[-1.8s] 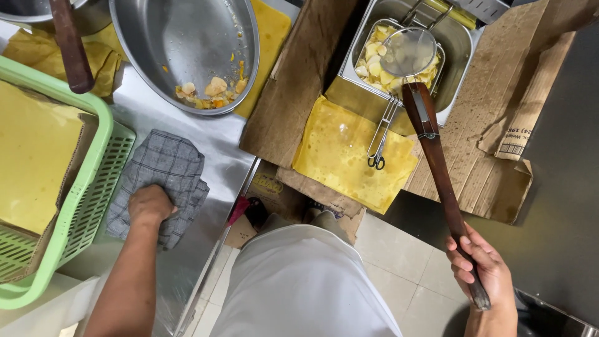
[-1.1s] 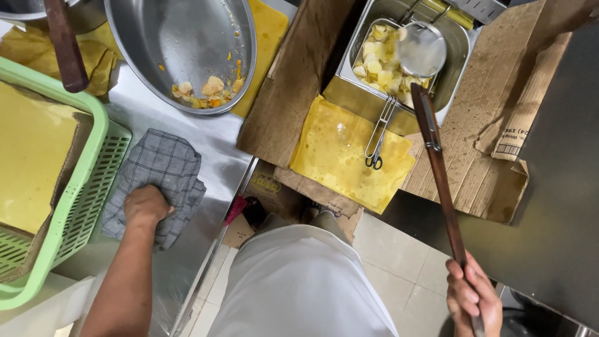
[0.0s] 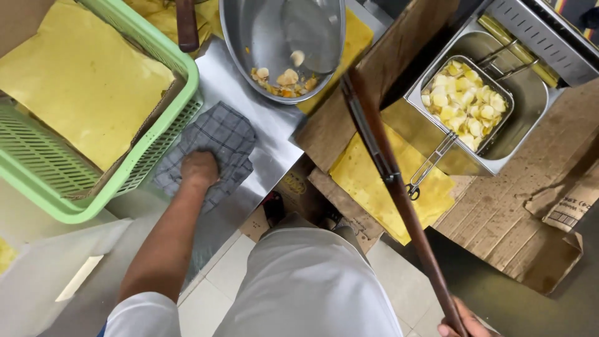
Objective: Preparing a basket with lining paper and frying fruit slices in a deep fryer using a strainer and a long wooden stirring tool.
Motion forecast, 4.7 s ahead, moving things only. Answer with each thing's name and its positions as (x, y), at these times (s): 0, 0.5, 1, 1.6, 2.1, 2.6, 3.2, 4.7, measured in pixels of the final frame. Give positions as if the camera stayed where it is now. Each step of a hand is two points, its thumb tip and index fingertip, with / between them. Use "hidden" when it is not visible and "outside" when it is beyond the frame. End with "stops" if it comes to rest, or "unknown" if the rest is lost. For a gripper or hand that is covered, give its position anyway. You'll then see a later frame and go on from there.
mesh skimmer with long wooden handle: (391, 178) (495, 181) (510, 209) (521, 201) (528, 214) (499, 201) (528, 206) outside
wire fryer basket of fruit slices: (464, 103) (464, 103) (464, 103) (464, 103) (464, 103) (459, 104) (477, 103) (585, 79)
left hand: (219, 181)/(207, 175) (218, 180)/(206, 171) (216, 180)/(198, 172) (272, 181)/(273, 166) (416, 185)/(404, 171) (431, 174)/(432, 173) (461, 157)/(446, 172) (567, 127)/(556, 139)
right hand: (440, 327)/(443, 292) (477, 328)/(491, 299) (493, 329)/(507, 305) (503, 315)/(516, 293) (489, 334)/(510, 314) (450, 307)/(472, 294) (483, 323)/(502, 308) (552, 318)/(571, 300)

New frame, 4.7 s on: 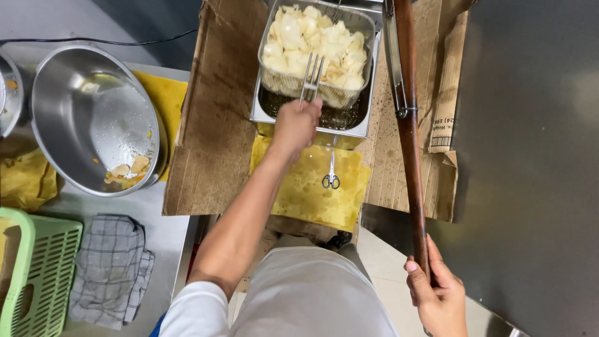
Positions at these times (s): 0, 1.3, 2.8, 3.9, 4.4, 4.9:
mesh skimmer with long wooden handle: (407, 114) (230, 134) (123, 182) stops
wire fryer basket of fruit slices: (315, 51) (262, 96) (277, 51) (298, 47) (305, 65) (307, 59)
left hand: (319, 99)/(314, 116) (227, 220)/(238, 209) (165, 307)/(173, 302) (202, 323)/(210, 329) (212, 324)/(218, 325) (211, 325)/(217, 330)
right hand: (409, 265)/(426, 235) (307, 257)/(306, 220) (309, 83)/(300, 101) (319, 123)/(313, 151) (311, 132)/(309, 149) (308, 129)/(309, 148)

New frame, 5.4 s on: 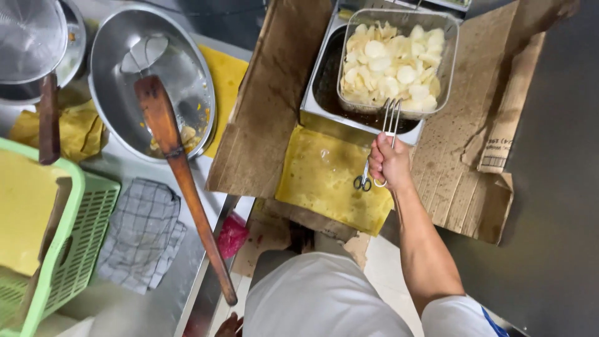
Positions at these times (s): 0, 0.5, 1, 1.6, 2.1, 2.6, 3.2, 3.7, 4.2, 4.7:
mesh skimmer with long wooden handle: (175, 154) (175, 154) (175, 154) (175, 154) (203, 141) (238, 138) (450, 206) (435, 205) (420, 154) (430, 161)
wire fryer basket of fruit slices: (395, 64) (384, 77) (381, 62) (367, 63) (359, 71) (359, 71) (367, 68) (371, 58) (360, 57) (359, 59)
right hand: (380, 132)/(375, 147) (381, 128)/(380, 144) (372, 96)/(366, 106) (382, 95)/(361, 105) (235, 199)/(246, 171) (273, 199)/(263, 192) (444, 266)/(439, 272) (437, 258)/(434, 264) (434, 205)/(444, 179) (472, 195)/(466, 195)

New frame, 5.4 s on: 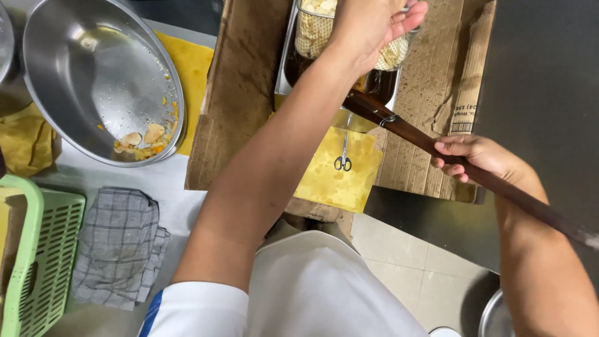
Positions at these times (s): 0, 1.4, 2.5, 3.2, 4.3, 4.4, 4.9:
mesh skimmer with long wooden handle: (390, 121) (446, 149) (387, 147) (330, 130) (90, 118) (88, 121) (85, 123)
wire fryer basket of fruit slices: (337, 28) (342, 42) stops
left hand: outside (351, 120)/(347, 106) (143, 254)/(111, 251) (116, 247)/(95, 240) (114, 244)/(94, 242) (114, 244)/(96, 242) (117, 243)/(98, 238)
right hand: (437, 149)/(439, 157) (449, 223)/(448, 191) (393, 213)/(409, 187) (351, 207)/(354, 174) (147, 169)/(127, 145) (145, 171)/(129, 141) (298, 149)/(289, 149)

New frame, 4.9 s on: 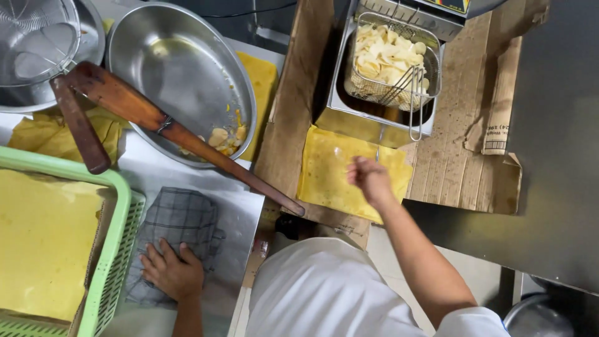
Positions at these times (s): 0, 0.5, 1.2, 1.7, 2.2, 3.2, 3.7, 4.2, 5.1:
mesh skimmer with long wooden handle: (165, 125) (165, 125) (165, 125) (165, 125) (126, 129) (275, 78) (481, 131) (458, 118) (439, 126)
wire fryer basket of fruit slices: (391, 61) (398, 60) (398, 63) (391, 11) (189, 44) (190, 79) stops
left hand: (182, 245)/(161, 240) (184, 245)/(161, 244) (190, 246)/(166, 244) (263, 195)/(257, 189) (253, 213)/(236, 195) (313, 216)/(311, 198) (193, 231)/(158, 235) stops
right hand: (361, 159)/(352, 160) (434, 87)/(427, 90) (425, 91)/(420, 94) (420, 92)/(420, 100) (247, 118)/(248, 125) (331, 162)/(329, 128) (512, 193)/(507, 181) (486, 151)/(489, 158) (472, 146)/(478, 157)

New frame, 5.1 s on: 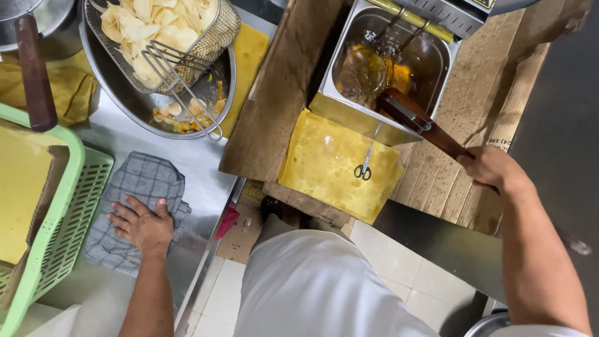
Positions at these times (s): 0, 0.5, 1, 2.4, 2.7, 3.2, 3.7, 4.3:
mesh skimmer with long wooden handle: (428, 128) (435, 133) (481, 120) (483, 116) (455, 133) (447, 139) (503, 101) (432, 131)
right hand: (460, 155)/(465, 168) (469, 172)/(472, 172) (515, 149)/(525, 160) (522, 148)/(539, 145) (497, 162)/(507, 153) (494, 175)/(495, 175) (549, 135)/(561, 132) (466, 165)/(471, 159)

